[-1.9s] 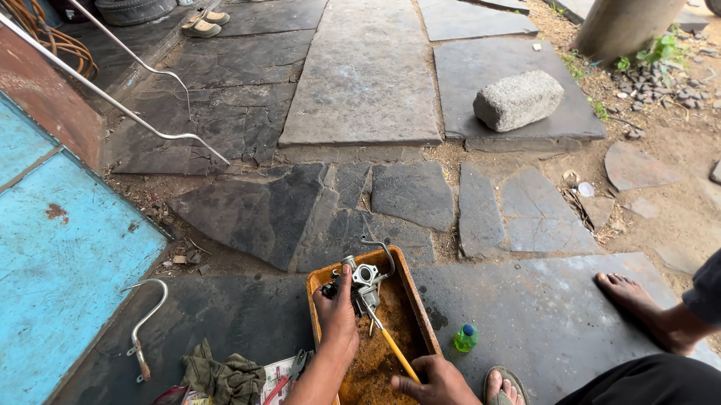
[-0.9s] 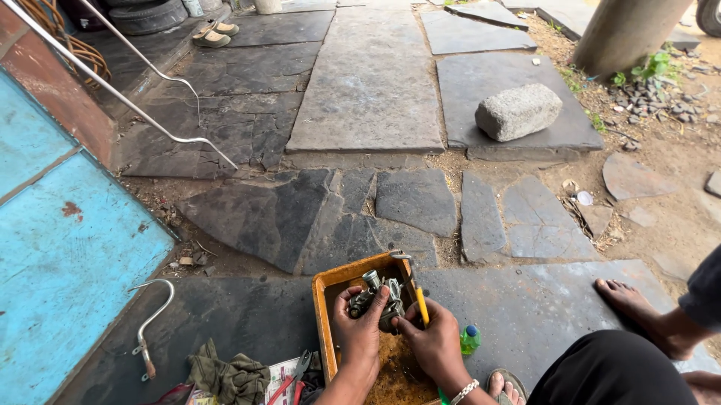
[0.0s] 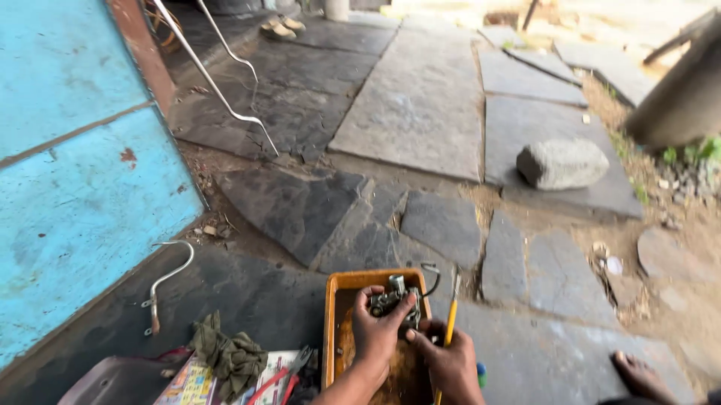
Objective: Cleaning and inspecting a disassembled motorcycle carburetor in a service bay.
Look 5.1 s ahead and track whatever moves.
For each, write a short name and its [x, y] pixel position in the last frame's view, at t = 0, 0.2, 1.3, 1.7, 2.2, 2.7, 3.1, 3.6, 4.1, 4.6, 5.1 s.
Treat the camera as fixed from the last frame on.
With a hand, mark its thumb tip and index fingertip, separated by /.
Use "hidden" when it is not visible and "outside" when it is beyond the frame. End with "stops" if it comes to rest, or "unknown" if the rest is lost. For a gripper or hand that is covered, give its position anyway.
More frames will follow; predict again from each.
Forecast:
metal carburetor body: [397, 304] [392, 303] [370, 301] [369, 304] [373, 305] [369, 297] [362, 290] [385, 304] [413, 315] [398, 325] [394, 328]
long yellow screwdriver with green handle: [448, 332] [447, 329] [421, 327] [421, 322] [414, 325] [412, 329] [436, 355] hidden hidden hidden hidden
small metal float bowl: [410, 322] [404, 323] [382, 321] [380, 323] [385, 326] [382, 314] [374, 307] [401, 318] hidden hidden hidden
left hand: [410, 297]/[386, 291] [405, 294]/[382, 291] [387, 292]/[362, 288] [385, 293]/[360, 290] [392, 299]/[365, 290] [380, 290]/[355, 286] [372, 281]/[348, 277] [397, 300]/[372, 291] [446, 336]/[408, 297] [420, 339]/[412, 323] [413, 339]/[404, 326]
right hand: [411, 335]/[421, 332] [411, 331]/[415, 328] [388, 326]/[389, 328] [387, 330]/[394, 331] [389, 331]/[394, 334] [386, 343]/[394, 347] [421, 346]/[417, 366] [432, 317]/[400, 322] [433, 310]/[420, 311] [420, 311]/[409, 319] [416, 315]/[404, 327]

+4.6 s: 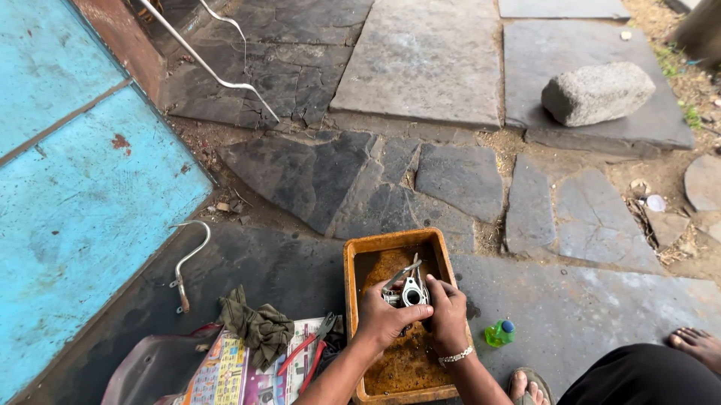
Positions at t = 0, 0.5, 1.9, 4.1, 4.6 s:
metal carburetor body: [407, 294] [404, 296] [345, 278] [356, 275] [351, 262]
left hand: [429, 310]/[420, 292] [423, 309]/[413, 294] [357, 280]/[342, 268] [365, 262]/[360, 258] [363, 266]/[348, 259]

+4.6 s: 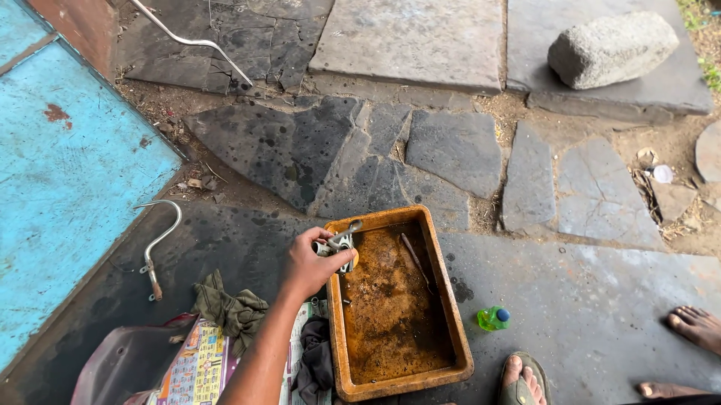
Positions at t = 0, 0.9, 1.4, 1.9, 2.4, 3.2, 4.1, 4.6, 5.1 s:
metal carburetor body: [337, 249] [354, 259] [362, 257] [366, 268] [371, 270] [371, 264] [343, 260] [283, 233] [297, 218]
orange plastic carburetor float: [354, 258] [363, 260] [365, 267] [375, 279] [380, 280] [375, 268] [383, 270] [377, 286] [369, 288]
left hand: [351, 253]/[333, 244] [338, 229]/[369, 239] [332, 226]/[377, 226] [342, 238]/[382, 235] [348, 240]/[388, 237] [347, 231]/[391, 240] [321, 233]/[361, 237] [267, 214]/[285, 217] [286, 201]/[299, 209]
right hand: [509, 366]/[531, 363] [399, 311]/[403, 306] [413, 270]/[410, 263] [400, 269]/[396, 270] [407, 259]/[403, 266] [418, 243]/[413, 239] [405, 278]/[409, 240] [388, 304]/[389, 279] [381, 296]/[390, 282]

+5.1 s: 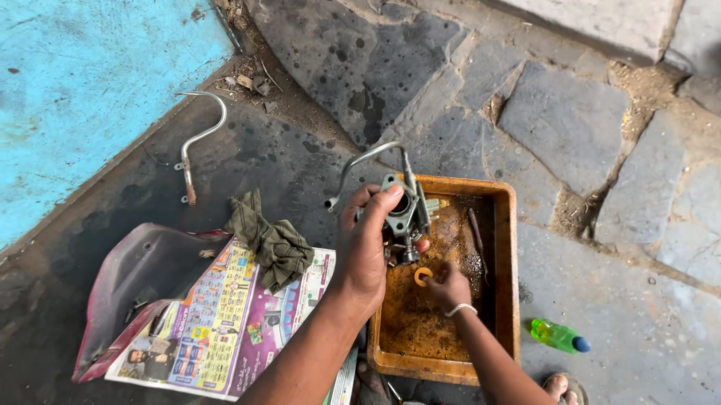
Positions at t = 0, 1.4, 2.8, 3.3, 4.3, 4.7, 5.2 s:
metal carburetor body: [402, 216] [488, 399] [418, 257] [440, 368] [466, 319] [397, 264] [405, 280]
long yellow screwdriver with green handle: hidden hidden hidden hidden [623, 318] outside [570, 325]
left hand: [396, 189]/[406, 202] [470, 365]/[509, 323] [381, 213]/[430, 217] [403, 300]/[484, 294] [453, 277]/[513, 269] [388, 238]/[428, 223] [396, 236]/[454, 240]
right hand: [426, 279]/[439, 266] outside unknown

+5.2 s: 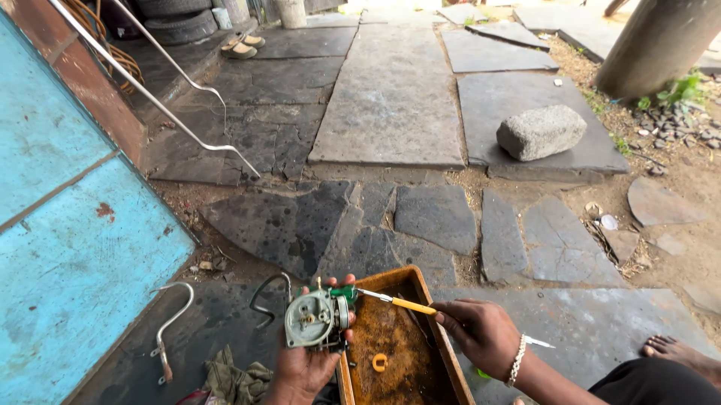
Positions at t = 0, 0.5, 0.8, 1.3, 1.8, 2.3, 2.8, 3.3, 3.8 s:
metal carburetor body: [315, 320] [313, 321] [343, 325] [362, 337] [352, 329] [332, 305] [355, 299] [334, 283] [309, 276]
long yellow screwdriver with green handle: [434, 312] [431, 317] [462, 317] [438, 335] [437, 308] [500, 280] [515, 289] [433, 311] [413, 330]
left hand: [300, 292]/[336, 283] [301, 290]/[337, 281] [322, 295]/[354, 293] [337, 302]/[369, 305] [319, 295]/[358, 290] [316, 289]/[333, 283] [337, 282]/[360, 279] [329, 264]/[332, 264] [323, 274]/[318, 276]
right hand: [439, 319]/[432, 303] [440, 322]/[434, 313] [447, 323]/[442, 305] [431, 335]/[435, 338] [437, 316]/[434, 309] [483, 293]/[472, 281] [496, 301]/[501, 281] [456, 352]/[452, 348] [468, 367]/[460, 348]

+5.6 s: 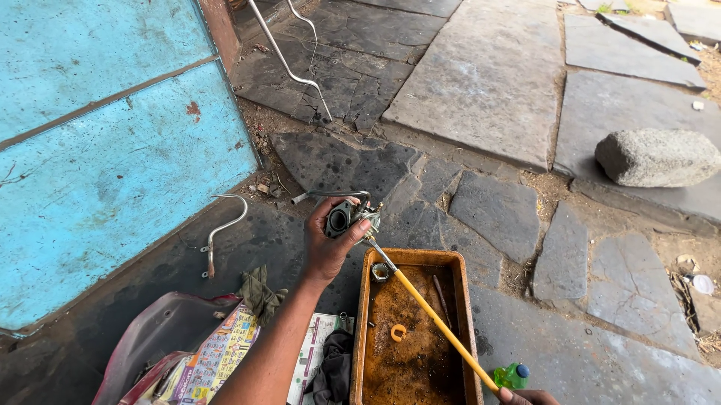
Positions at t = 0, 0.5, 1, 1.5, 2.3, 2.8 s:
long yellow screwdriver with green handle: hidden hidden [451, 344] [471, 334] [462, 337] [461, 338]
left hand: [365, 224]/[359, 207] [367, 224]/[361, 206] [371, 229]/[360, 212] [379, 232]/[369, 217] [350, 217]/[344, 200] [359, 226]/[355, 206]

